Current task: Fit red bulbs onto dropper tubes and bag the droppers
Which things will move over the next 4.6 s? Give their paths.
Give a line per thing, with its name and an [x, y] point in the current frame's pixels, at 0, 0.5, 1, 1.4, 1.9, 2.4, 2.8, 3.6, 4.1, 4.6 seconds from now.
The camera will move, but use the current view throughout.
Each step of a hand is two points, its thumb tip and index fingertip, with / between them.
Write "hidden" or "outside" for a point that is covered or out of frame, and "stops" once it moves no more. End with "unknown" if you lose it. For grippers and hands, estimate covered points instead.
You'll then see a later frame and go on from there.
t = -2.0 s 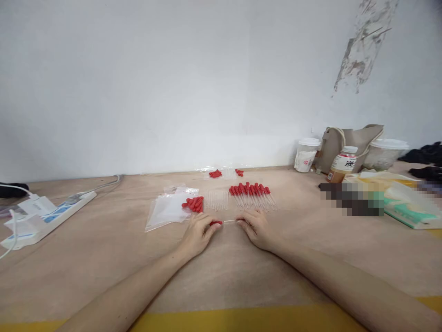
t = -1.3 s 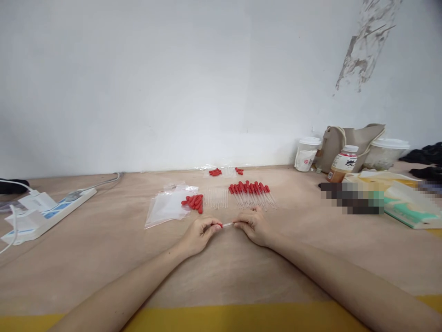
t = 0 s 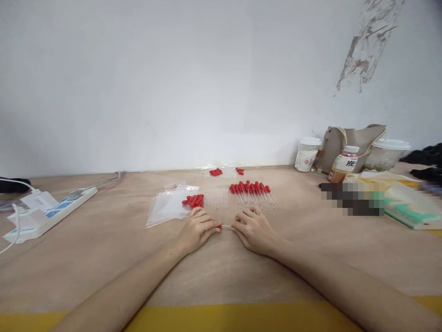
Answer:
red rubber bulb: [218, 227] [252, 190] hidden hidden hidden hidden hidden hidden hidden hidden
clear dropper tube: [229, 227] [258, 199] hidden hidden hidden hidden hidden hidden hidden hidden
red rubber bulb: hidden hidden hidden hidden hidden hidden [181, 201] [214, 224] [220, 220] [221, 224]
clear dropper tube: hidden hidden hidden hidden [227, 199] [243, 210] [242, 211] [243, 215] [237, 219] [235, 223]
left hand: [220, 229]/[223, 225] [217, 226]/[219, 229] [217, 228]/[215, 229] [217, 228]/[217, 230] [217, 228]/[217, 230] [183, 200]/[182, 199] [180, 203]/[181, 198] [215, 228]/[217, 225] [221, 223]/[225, 222] [225, 226]/[229, 229]
right hand: [235, 227]/[236, 230] [255, 193]/[257, 200] [248, 192]/[251, 196] [230, 195]/[232, 195] [229, 194]/[232, 194] [250, 214]/[249, 215] [249, 215]/[247, 215] [251, 215]/[246, 216] [244, 221]/[240, 222] [241, 224]/[237, 226]

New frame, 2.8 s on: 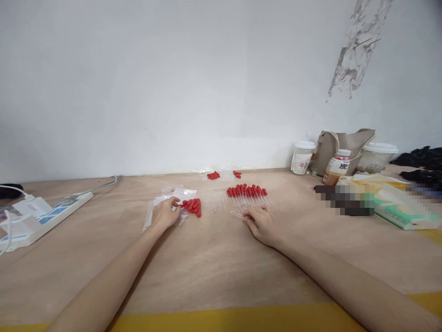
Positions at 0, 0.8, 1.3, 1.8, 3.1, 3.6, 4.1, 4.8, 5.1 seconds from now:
red rubber bulb: [178, 205] [212, 228] [218, 224] [218, 228] [219, 231] [244, 194] hidden hidden hidden
clear dropper tube: [239, 215] [241, 218] [234, 223] [232, 227] [231, 232] [250, 203] hidden hidden hidden
clear dropper tube: hidden hidden hidden hidden hidden hidden hidden [224, 202] [239, 213]
left hand: [178, 207]/[179, 202] [213, 233]/[214, 229] [218, 227]/[222, 226] [223, 230]/[226, 233] [223, 235]/[226, 234] [221, 240]/[228, 230] [220, 240]/[228, 230] [220, 241]/[229, 232] [201, 215]/[200, 218]
right hand: [247, 218]/[244, 219] [248, 219]/[243, 219] [242, 224]/[238, 226] [239, 228]/[234, 230] [234, 233]/[236, 239] [251, 200]/[253, 208] [237, 193]/[242, 200] [225, 202]/[226, 202] [242, 214]/[245, 215]

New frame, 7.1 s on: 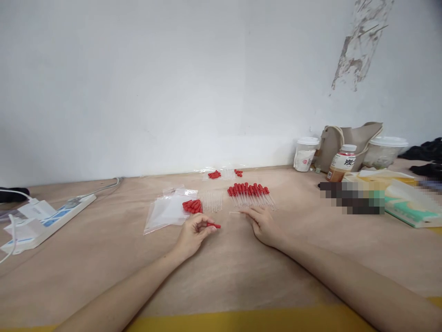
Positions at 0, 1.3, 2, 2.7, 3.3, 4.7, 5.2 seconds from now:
red rubber bulb: [213, 225] [220, 236] [220, 239] [241, 203] [227, 192] [223, 194] [223, 194]
clear dropper tube: [239, 212] [232, 231] [233, 237] [251, 210] hidden [224, 206] [224, 206]
red rubber bulb: hidden hidden hidden hidden hidden [195, 212] [207, 228]
left hand: [216, 227]/[214, 224] [224, 236]/[225, 240] [227, 240]/[227, 242] [223, 250]/[231, 233] [223, 248]/[231, 231] [202, 214]/[197, 217] [205, 232]/[207, 227]
right hand: [250, 216]/[239, 213] [243, 228]/[232, 229] [238, 236]/[241, 246] [251, 210]/[256, 221] [226, 196]/[232, 202] [251, 226]/[252, 228] [248, 232]/[249, 227]

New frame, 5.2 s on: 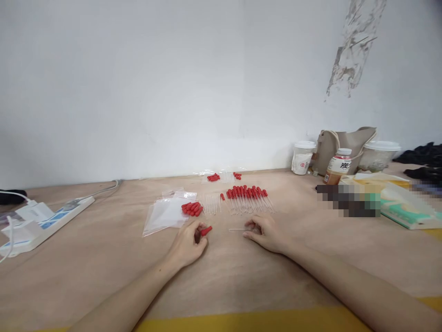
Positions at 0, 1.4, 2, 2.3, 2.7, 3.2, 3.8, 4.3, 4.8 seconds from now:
red rubber bulb: [207, 231] [222, 240] [219, 243] [220, 239] [243, 202] [228, 195] hidden hidden hidden
clear dropper tube: [239, 230] [233, 236] [233, 241] [231, 239] [253, 212] hidden hidden hidden hidden
clear dropper tube: hidden hidden hidden hidden hidden hidden hidden [206, 211] [220, 228]
left hand: [204, 235]/[207, 230] [225, 242]/[228, 244] [228, 245]/[229, 248] [225, 241]/[226, 240] [220, 240]/[226, 229] [219, 241]/[226, 231] [219, 240]/[226, 233] [196, 216]/[200, 212] [200, 219]/[203, 218]
right hand: [247, 234]/[248, 229] [240, 234]/[233, 234] [238, 238]/[236, 245] [237, 238]/[235, 242] [254, 214]/[258, 223] [226, 197]/[232, 203] [210, 210]/[217, 213] [206, 215]/[212, 216] [232, 237]/[238, 238]

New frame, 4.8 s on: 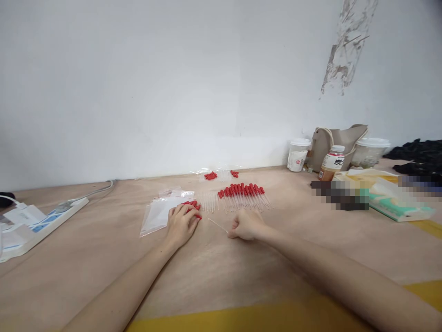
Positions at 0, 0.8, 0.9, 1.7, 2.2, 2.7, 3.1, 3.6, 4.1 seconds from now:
red rubber bulb: [195, 212] [211, 224] [212, 224] [217, 232] [216, 238] [216, 230] [232, 198] hidden hidden
clear dropper tube: [218, 226] [231, 217] [230, 219] [228, 228] [228, 235] [226, 230] [239, 209] hidden hidden
left hand: [198, 218]/[201, 217] [214, 228]/[215, 221] [215, 227]/[216, 225] [221, 234]/[223, 239] [222, 239]/[222, 243] [220, 234]/[221, 234] [214, 236]/[218, 222] [216, 240]/[221, 226] [216, 240]/[221, 225]
right hand: [231, 235]/[236, 236] [238, 218]/[235, 218] [237, 219]/[232, 219] [236, 226]/[231, 229] [234, 234]/[235, 240] [230, 232]/[230, 236] [241, 212]/[245, 220] [225, 196]/[230, 201] [219, 201]/[222, 201]

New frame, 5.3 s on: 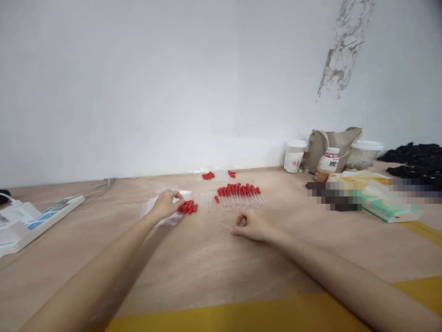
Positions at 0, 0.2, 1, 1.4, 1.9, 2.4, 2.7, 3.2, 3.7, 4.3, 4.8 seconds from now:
red rubber bulb: hidden [185, 199] [190, 187] [202, 214] [208, 224] [211, 224] [210, 227] [211, 232] [209, 236] [210, 232] [225, 205]
clear dropper tube: [228, 227] [226, 226] [229, 219] [224, 213] [227, 222] [223, 224] [223, 227] [223, 230] [223, 233] [223, 231] [236, 212]
left hand: [185, 200]/[183, 202] [187, 199]/[186, 200] [193, 186]/[187, 191] [204, 215]/[202, 210] [211, 230]/[203, 228] [212, 228]/[217, 225] [214, 229]/[216, 229] [217, 234]/[217, 236] [218, 238]/[219, 238] [218, 237]/[216, 237] [212, 235]/[214, 219]
right hand: [234, 231]/[239, 225] [232, 231]/[236, 230] [235, 219]/[240, 219] [229, 214]/[233, 215] [236, 222]/[232, 224] [232, 226]/[228, 228] [231, 227]/[227, 229] [232, 228]/[228, 231] [228, 232]/[231, 239] [228, 228]/[226, 234] [240, 215]/[238, 218]

